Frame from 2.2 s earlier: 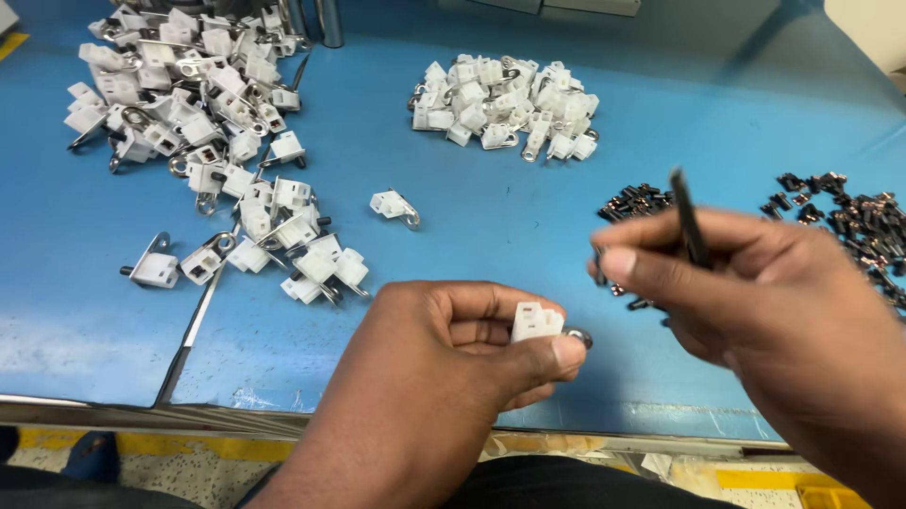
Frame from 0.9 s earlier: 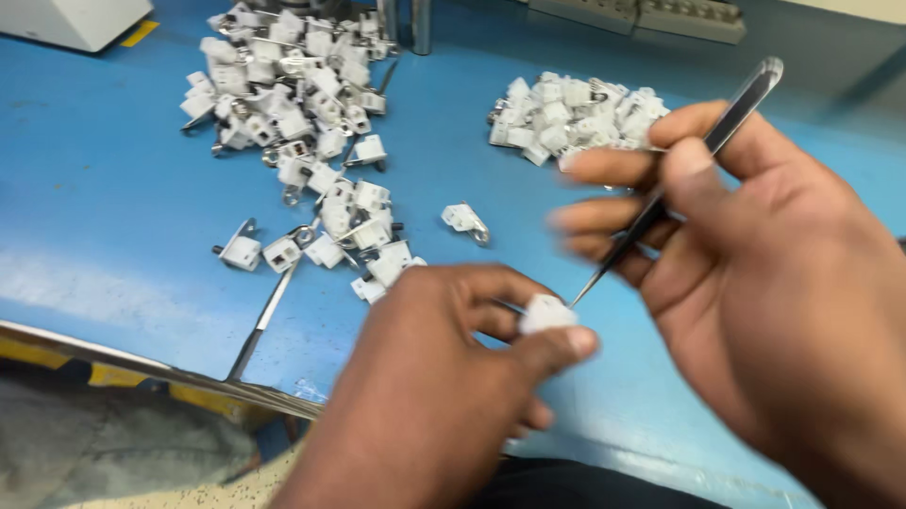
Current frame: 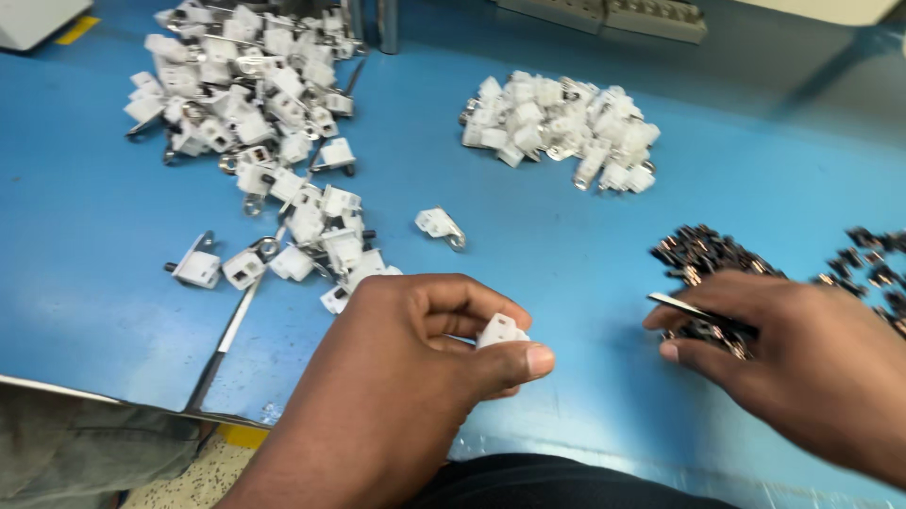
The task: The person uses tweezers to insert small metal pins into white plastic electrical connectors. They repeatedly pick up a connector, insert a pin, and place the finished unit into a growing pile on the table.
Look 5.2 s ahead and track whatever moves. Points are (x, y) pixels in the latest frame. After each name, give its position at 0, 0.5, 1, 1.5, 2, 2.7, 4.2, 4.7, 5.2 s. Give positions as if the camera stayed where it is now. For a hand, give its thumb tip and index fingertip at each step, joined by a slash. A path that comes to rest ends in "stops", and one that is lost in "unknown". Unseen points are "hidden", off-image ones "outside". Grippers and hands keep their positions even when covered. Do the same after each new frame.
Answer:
metal tweezers: (712, 318) (728, 260) (752, 347) (763, 172) (667, 186) (632, 130) (698, 253) (733, 191) (552, 121)
white plastic connector: (503, 335) (591, 351) (594, 352) (594, 331) (553, 300) (347, 297) stops
white plastic connector: hidden hidden hidden hidden hidden (588, 157) (570, 322) (583, 318) (303, 164)
small black pin: hidden (645, 305) (624, 310) (593, 316) hidden hidden hidden hidden hidden
left hand: (560, 351)/(540, 344) (619, 379)/(602, 362) (623, 378)/(609, 359) (623, 356)/(601, 345) (583, 324)/(560, 324) (546, 232)/(511, 171) (602, 326)/(570, 312) (599, 343)/(576, 329) (333, 205)/(315, 148)
right hand: (666, 360)/(659, 338) (662, 310)/(657, 288) (656, 352)/(624, 332) (774, 140)/(729, 135) (633, 198)/(611, 194) (575, 176)/(607, 168) (647, 269)/(615, 258) (670, 187)/(638, 176) (534, 150)/(543, 118)

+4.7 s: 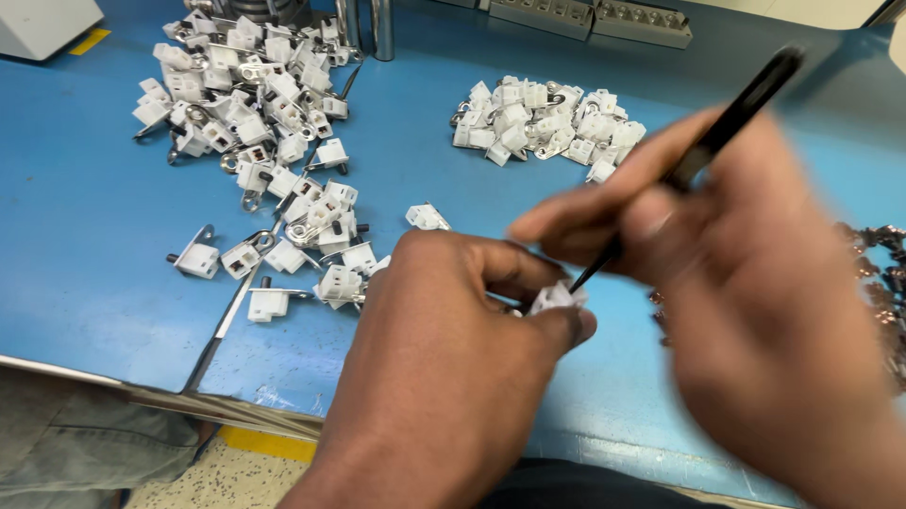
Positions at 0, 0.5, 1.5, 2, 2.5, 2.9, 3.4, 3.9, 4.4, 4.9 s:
metal tweezers: (682, 173) (540, 123) (678, 215) (660, 285) (690, 144) (632, 169) (506, 134) (722, 260) (674, 194) (608, 217)
white plastic connector: (556, 300) (298, 164) (248, 209) stops
white plastic connector: hidden (522, 141) (571, 302) (540, 297) (563, 303) (537, 310) hidden hidden hidden hidden
white plastic connector: hidden hidden hidden hidden hidden hidden (474, 135) (508, 314) (534, 278) (513, 262)
left hand: (576, 327)/(556, 316) (327, 201)/(310, 148) (597, 332)/(577, 306) (570, 323)/(555, 328) (592, 342)/(563, 337) (576, 313)/(561, 323) (376, 169)/(371, 117) (541, 349)/(519, 339) (580, 302)/(546, 305) (547, 285)/(525, 285)
right hand: (626, 170)/(598, 161) (523, 150)/(531, 120) (643, 244)/(649, 235) (600, 305)/(585, 282) (701, 135)/(669, 135) (628, 164)/(600, 167) (469, 151)/(491, 142) (670, 291)/(683, 291) (624, 216)/(605, 244) (569, 248)/(566, 239)

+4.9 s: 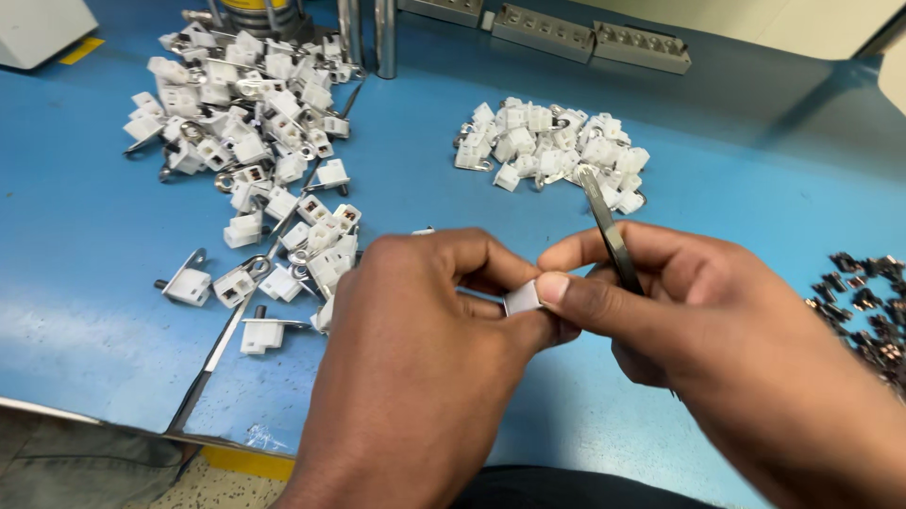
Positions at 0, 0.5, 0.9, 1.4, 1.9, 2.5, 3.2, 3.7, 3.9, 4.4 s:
metal tweezers: (617, 247) (680, 155) (648, 142) (524, 167) (639, 195) (700, 331) (657, 327) (709, 170) (722, 174) (647, 164)
white plastic connector: (525, 298) (565, 284) (522, 274) (315, 377) stops
white plastic connector: hidden hidden hidden (510, 180) (533, 236) (581, 352) (555, 305) (572, 313) (571, 298) (553, 301)
left hand: (557, 319)/(533, 316) (607, 322)/(565, 320) (548, 299)/(522, 296) (378, 230)/(353, 175) (523, 235)/(520, 210) (563, 353)/(568, 353) (590, 325)/(574, 332) (599, 340)/(573, 364) (585, 328)/(564, 342) (568, 309)/(563, 308)
right hand: (577, 279)/(573, 267) (680, 141)/(654, 130) (651, 140)/(638, 125) (513, 199)/(525, 163) (605, 212)/(601, 229) (671, 367)/(684, 358) (621, 300)/(611, 291) (694, 171)/(659, 170) (686, 149)/(654, 141) (560, 186)/(549, 176)

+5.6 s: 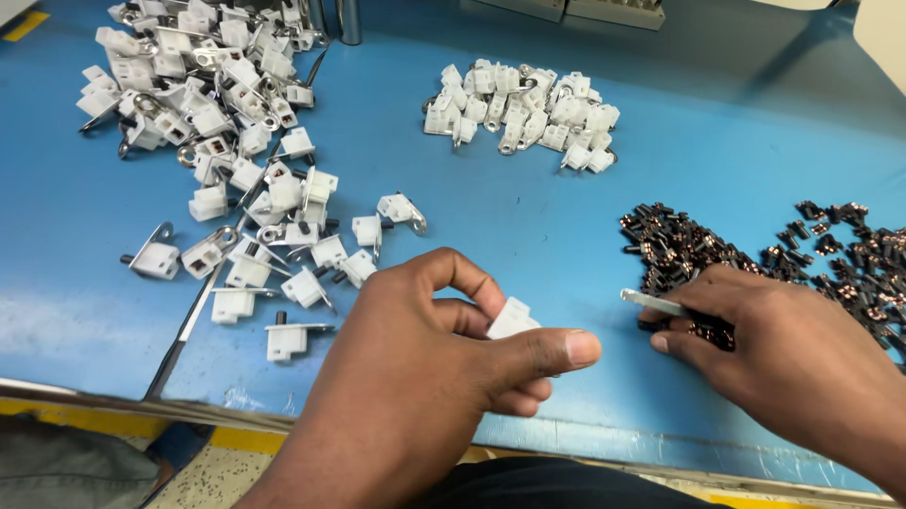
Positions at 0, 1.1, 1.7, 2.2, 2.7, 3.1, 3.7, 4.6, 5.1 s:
metal tweezers: (677, 310) (600, 247) (666, 153) (636, 150) (602, 195) (592, 306) (678, 218) (650, 242) (649, 234)
white plastic connector: (514, 321) (515, 350) (551, 312) (377, 239) hidden hidden hidden hidden hidden
white plastic connector: hidden hidden hidden hidden (535, 218) (541, 321) (509, 270) (494, 288) (529, 302)
small black pin: hidden hidden hidden hidden hidden hidden hidden (588, 264) (562, 267)
left hand: (580, 340)/(501, 327) (581, 408)/(517, 386) (621, 372)/(521, 365) (445, 241)/(404, 249) (473, 235)/(461, 166) (554, 349)/(515, 336) (499, 321)/(464, 292) (528, 299)/(503, 277) (564, 304)/(544, 278)
right hand: (679, 352)/(683, 334) (548, 325)/(579, 324) (606, 153)/(589, 143) (608, 167)/(606, 166) (552, 239)/(564, 233) (560, 338)/(562, 341) (640, 248)/(652, 241) (591, 275)/(602, 252) (608, 283)/(613, 280)

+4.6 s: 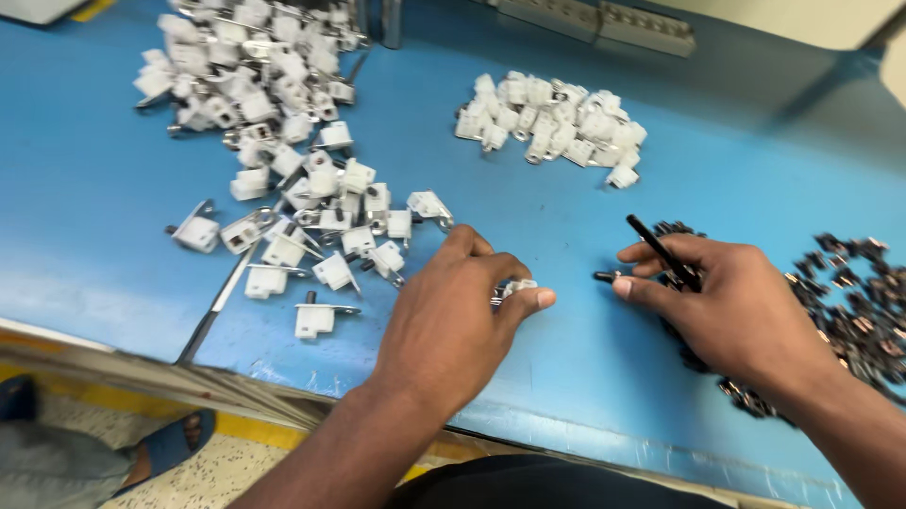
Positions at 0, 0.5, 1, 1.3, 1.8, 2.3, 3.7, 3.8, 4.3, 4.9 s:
metal tweezers: (671, 260) (672, 251) (675, 262) (756, 255) (803, 202) (757, 185) (666, 213) (665, 209) (712, 213) (715, 124)
white plastic connector: (515, 291) (552, 306) (578, 321) (579, 338) (601, 333) (596, 306) hidden hidden hidden hidden
white plastic connector: hidden hidden hidden hidden hidden hidden (547, 308) (544, 298) (588, 258) (579, 258)
small black pin: (607, 277) (584, 276) (598, 315) (598, 334) (623, 326) hidden hidden hidden hidden hidden
left hand: (548, 305)/(524, 283) (586, 310)/(567, 285) (613, 339)/(586, 311) (600, 366)/(572, 345) (640, 362)/(601, 348) (629, 333)/(597, 326) (561, 331)/(538, 319) (574, 318)/(555, 297) (611, 278)/(592, 289) (598, 283)/(573, 281)
right hand: (610, 288)/(621, 267) (629, 295)/(632, 294) (619, 313)/(620, 302) (747, 220)/(702, 231) (800, 203)/(776, 188) (705, 215)/(697, 197) (653, 247)/(651, 234) (648, 241)/(646, 232) (651, 237)/(629, 225) (732, 103)/(688, 114)

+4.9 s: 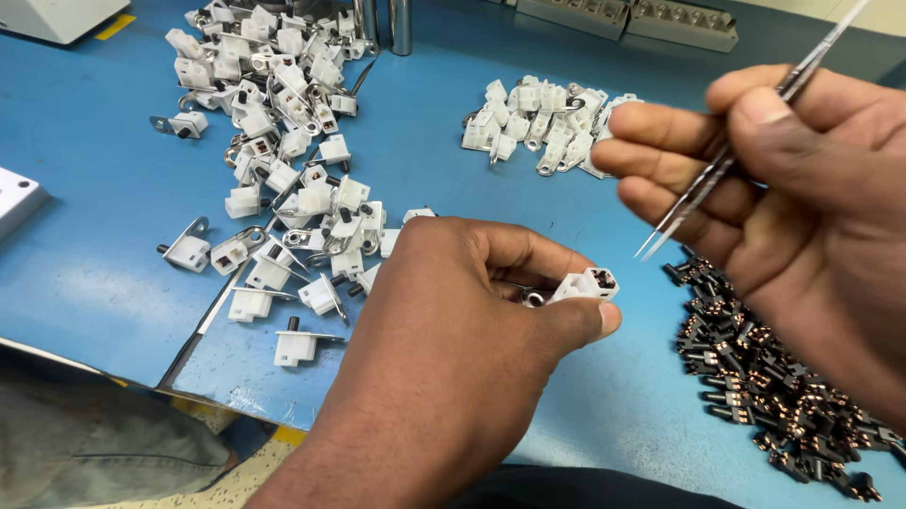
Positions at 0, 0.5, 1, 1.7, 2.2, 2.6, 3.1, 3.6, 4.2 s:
metal tweezers: (747, 134) (733, 145) (699, 125) (506, 139) (701, 244) (700, 221) (610, 212) (586, 232) (672, 232)
white plastic connector: (583, 287) (572, 266) (578, 265) hidden hidden hidden hidden hidden hidden
white plastic connector: hidden hidden hidden hidden (508, 311) (512, 301) (510, 293) (506, 318) (547, 320)
small black pin: (603, 279) (593, 254) hidden hidden hidden hidden hidden hidden hidden
left hand: (602, 318)/(578, 311) (600, 280)/(579, 290) (594, 292)/(573, 289) (351, 208)/(335, 149) (547, 331)/(518, 327) (537, 335)/(517, 317) (544, 317)/(527, 312) (536, 350)/(515, 328) (570, 362)/(545, 335)
right hand: (769, 111)/(715, 123) (722, 138)/(697, 125) (626, 116)/(605, 115) (482, 163)/(514, 148) (667, 287)/(687, 295) (653, 254)/(662, 255) (545, 293)/(583, 272) (520, 285)/(571, 320) (629, 225)/(603, 252)

